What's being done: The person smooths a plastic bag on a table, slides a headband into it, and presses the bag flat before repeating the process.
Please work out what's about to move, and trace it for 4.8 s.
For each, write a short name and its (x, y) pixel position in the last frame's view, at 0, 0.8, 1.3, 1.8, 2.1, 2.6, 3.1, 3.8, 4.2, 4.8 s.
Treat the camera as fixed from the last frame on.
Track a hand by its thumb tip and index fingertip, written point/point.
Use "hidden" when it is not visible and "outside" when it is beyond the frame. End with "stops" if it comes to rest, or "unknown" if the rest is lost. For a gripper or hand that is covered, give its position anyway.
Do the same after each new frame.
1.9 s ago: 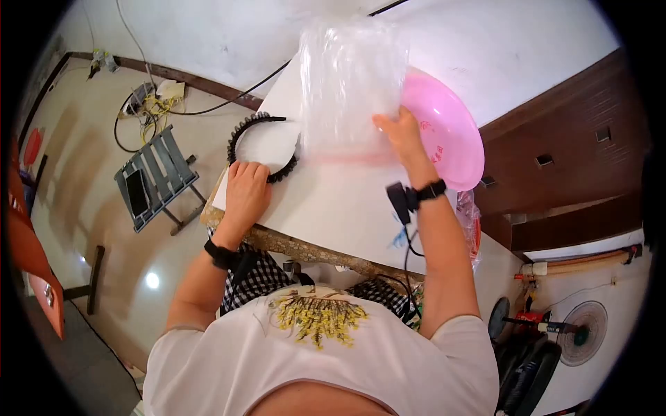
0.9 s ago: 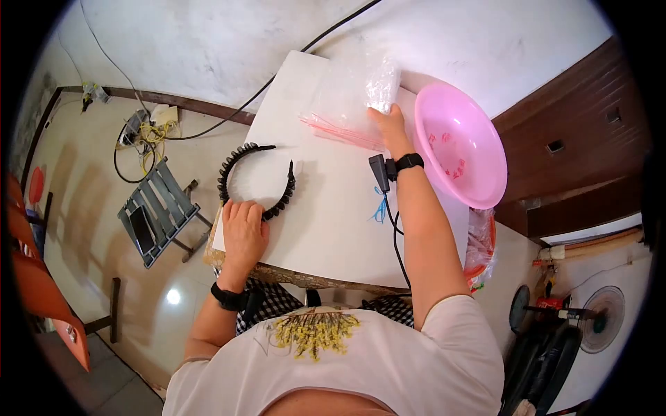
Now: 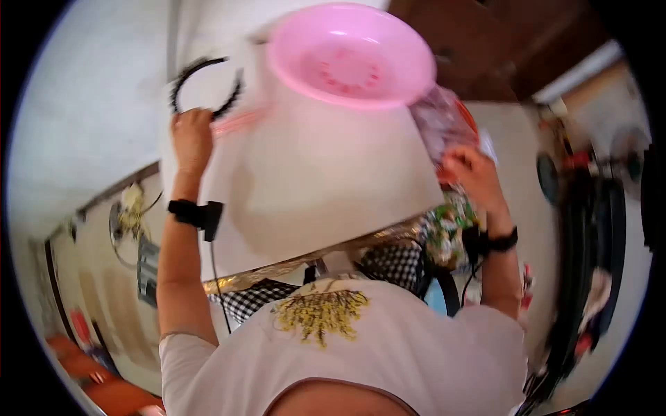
clear zip bag: hidden (440, 138) (463, 147) (327, 189) (296, 185) (283, 204) (289, 214) (272, 223) (267, 211) (280, 209)
left hand: (205, 123)/(208, 114) (309, 216)/(318, 196) (331, 218)/(336, 191) (275, 200)/(274, 199) (254, 211)/(256, 210) (213, 220)/(215, 219) (238, 227)/(233, 224) (235, 215)/(243, 211) (191, 229)/(198, 216) (293, 251)/(296, 235)
right hand: (451, 162)/(447, 156) (433, 163)/(439, 163) (496, 150)/(489, 143) (383, 147)/(352, 147) (327, 185)/(330, 167) (330, 185)/(328, 190) (323, 199)/(320, 202) (308, 214)/(309, 202) (314, 176)/(304, 178) (338, 189)/(318, 172)

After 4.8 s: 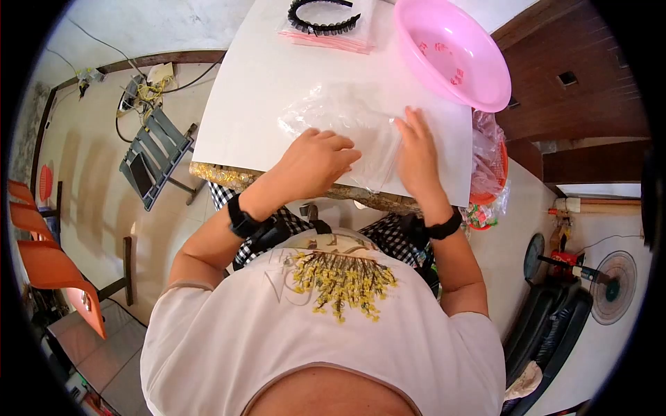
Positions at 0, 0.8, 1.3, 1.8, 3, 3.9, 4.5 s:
clear zip bag: hidden hidden hidden hidden (516, 175) (406, 112) (404, 128)
left hand: (344, 173)/(356, 159) (313, 113)/(320, 93) (280, 139)/(291, 127) (352, 148)/(363, 114) (353, 148)/(364, 115) (369, 133)/(375, 125) (375, 163)/(382, 157)
right hand: (408, 142)/(400, 118) (356, 167)/(363, 134) (353, 168)/(363, 126) (487, 150)/(485, 145) (536, 174)/(536, 172) (447, 99)/(444, 97) (399, 128)/(381, 123)

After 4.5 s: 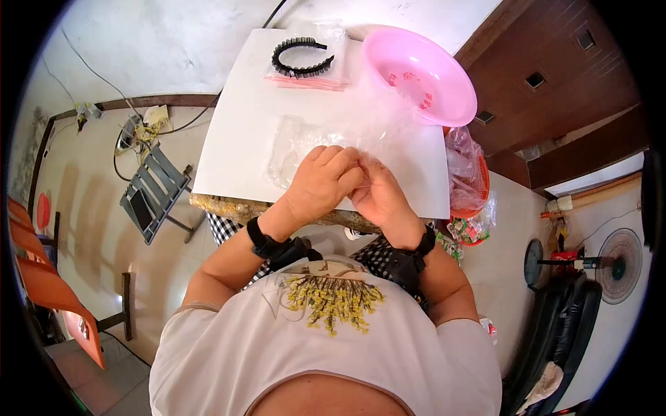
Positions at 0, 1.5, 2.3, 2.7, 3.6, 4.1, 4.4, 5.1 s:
clear zip bag: (371, 148) (324, 156) (321, 171) (323, 170) (327, 184) (330, 171) (336, 161) (325, 161)
left hand: (349, 180)/(354, 173) (254, 123)/(259, 122) (297, 144)/(306, 142) (286, 136)/(300, 135) (301, 162)/(310, 153) (306, 146)/(309, 138) (250, 121)/(252, 99) (284, 135)/(278, 107)
right hand: (368, 149)/(352, 147) (387, 139)/(379, 142) (375, 144)/(359, 150) (372, 159)/(355, 158) (371, 147)/(364, 142) (368, 156)/(366, 151) (392, 143)/(386, 150) (371, 147)/(370, 152)

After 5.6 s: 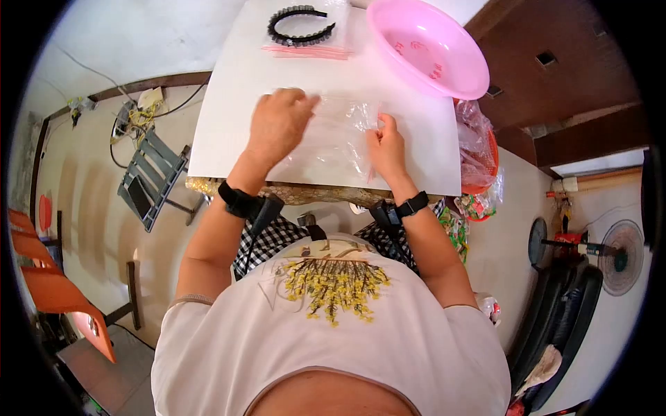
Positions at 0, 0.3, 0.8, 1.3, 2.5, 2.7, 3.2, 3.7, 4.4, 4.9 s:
clear zip bag: hidden hidden hidden (466, 153) (452, 97) (394, 94) (353, 105) (335, 125) (329, 131) (322, 132)
left hand: (307, 116)/(318, 94) (340, 158)/(344, 120) (327, 136)/(337, 103) (345, 148)/(353, 116) (346, 148)/(345, 110) (357, 116)/(362, 91) (303, 99)/(306, 103) (280, 89)/(286, 89) (308, 107)/(308, 96) (325, 147)/(322, 117)
right hand: (369, 132)/(380, 117) (365, 140)/(377, 112) (346, 166)/(354, 132) (483, 162)/(482, 159) (510, 121)/(466, 107) (467, 116)/(415, 110) (401, 111)/(395, 115) (398, 115)/(382, 122) (372, 143)/(381, 135) (344, 144)/(348, 116)

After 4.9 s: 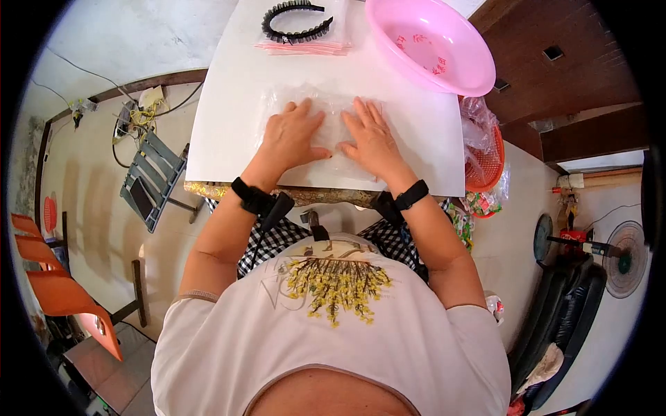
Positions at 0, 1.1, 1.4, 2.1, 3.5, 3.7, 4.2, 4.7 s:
clear zip bag: hidden hidden (465, 150) (496, 129) (320, 125) (326, 129) (321, 133) (317, 134)
left hand: (323, 148)/(319, 117) (352, 155)/(354, 117) (352, 153)/(356, 116) (349, 152)/(352, 117) (267, 119)/(257, 107) (326, 130)/(329, 100) (321, 157)/(324, 115) (312, 152)/(310, 108)
right hand: (342, 144)/(346, 115) (483, 142)/(484, 139) (478, 174)/(481, 167) (529, 156)/(531, 150) (370, 122)/(379, 107) (370, 123)/(380, 103) (337, 156)/(346, 119) (337, 156)/(345, 120)

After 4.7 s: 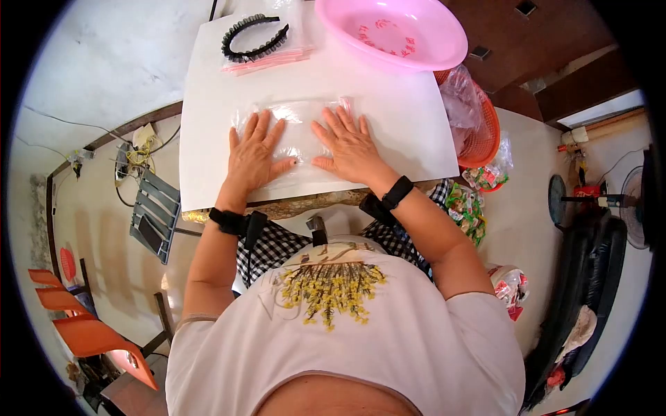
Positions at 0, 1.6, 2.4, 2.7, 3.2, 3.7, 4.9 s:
clear zip bag: hidden (456, 129) (500, 130) (454, 123) (325, 112) (374, 129) (284, 132)
left hand: (292, 162)/(280, 120) (297, 163)/(280, 120) (290, 163)/(282, 121) (285, 144)/(280, 105) (279, 125)/(275, 125) (258, 125)/(239, 93) (229, 103)/(233, 108)
right hand: (316, 161)/(318, 123) (462, 139)/(468, 140) (505, 130)/(497, 122) (466, 112)/(445, 102) (380, 106)/(367, 104) (409, 99)/(400, 99) (372, 143)/(353, 121)

